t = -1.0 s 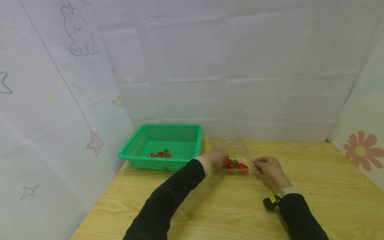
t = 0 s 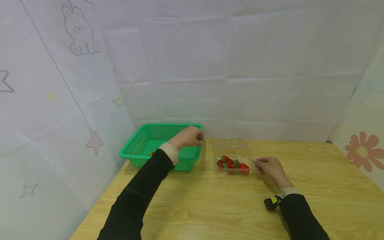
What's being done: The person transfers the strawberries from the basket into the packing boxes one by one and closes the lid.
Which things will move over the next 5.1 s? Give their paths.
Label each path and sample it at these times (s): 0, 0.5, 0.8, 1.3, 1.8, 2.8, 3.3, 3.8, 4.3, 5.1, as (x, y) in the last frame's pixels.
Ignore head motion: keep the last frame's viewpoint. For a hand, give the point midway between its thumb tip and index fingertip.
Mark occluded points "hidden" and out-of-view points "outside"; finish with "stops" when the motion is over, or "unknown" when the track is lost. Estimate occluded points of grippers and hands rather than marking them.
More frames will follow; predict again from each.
red strawberry: hidden hidden hidden hidden hidden hidden (187, 141) (219, 142) (236, 151) (240, 159)
left hand: (207, 145) (181, 151) (174, 157) (171, 156) (172, 154) (171, 156) (190, 142) (222, 145) (240, 156) (245, 161)

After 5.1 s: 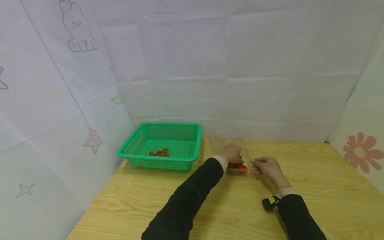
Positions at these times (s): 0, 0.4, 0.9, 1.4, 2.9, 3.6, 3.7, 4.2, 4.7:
left hand: (245, 161) (243, 162) (244, 162) (236, 151) (175, 156) (175, 157) (175, 158) (173, 158) (176, 155)

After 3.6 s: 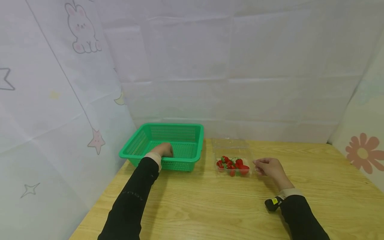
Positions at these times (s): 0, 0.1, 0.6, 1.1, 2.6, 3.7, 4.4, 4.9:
red strawberry: hidden hidden hidden (171, 151) (222, 144) (233, 157) stops
left hand: (177, 158) (177, 158) (175, 158) (178, 155) (229, 148) (238, 158) stops

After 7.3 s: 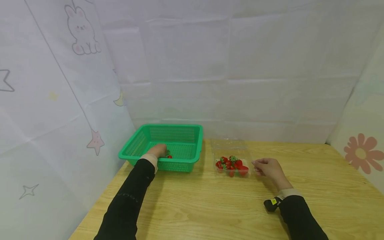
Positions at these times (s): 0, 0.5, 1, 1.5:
red strawberry: hidden hidden (166, 152) (180, 143)
left hand: (170, 154) (170, 155) (167, 155) (185, 144)

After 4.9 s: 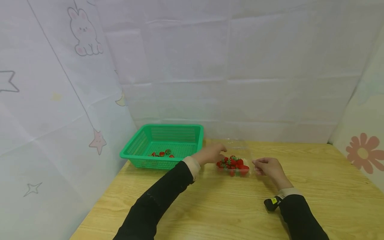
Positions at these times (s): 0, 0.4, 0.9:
left hand: (230, 155) (207, 145) (183, 148)

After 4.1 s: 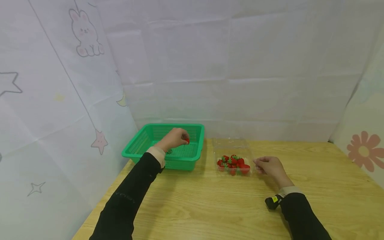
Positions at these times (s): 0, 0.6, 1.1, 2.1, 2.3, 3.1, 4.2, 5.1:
red strawberry: (187, 141) (223, 150) (233, 158) (237, 164) stops
left hand: (193, 144) (229, 153) (239, 161) (242, 169) (242, 169) (223, 149) (179, 147) (178, 156)

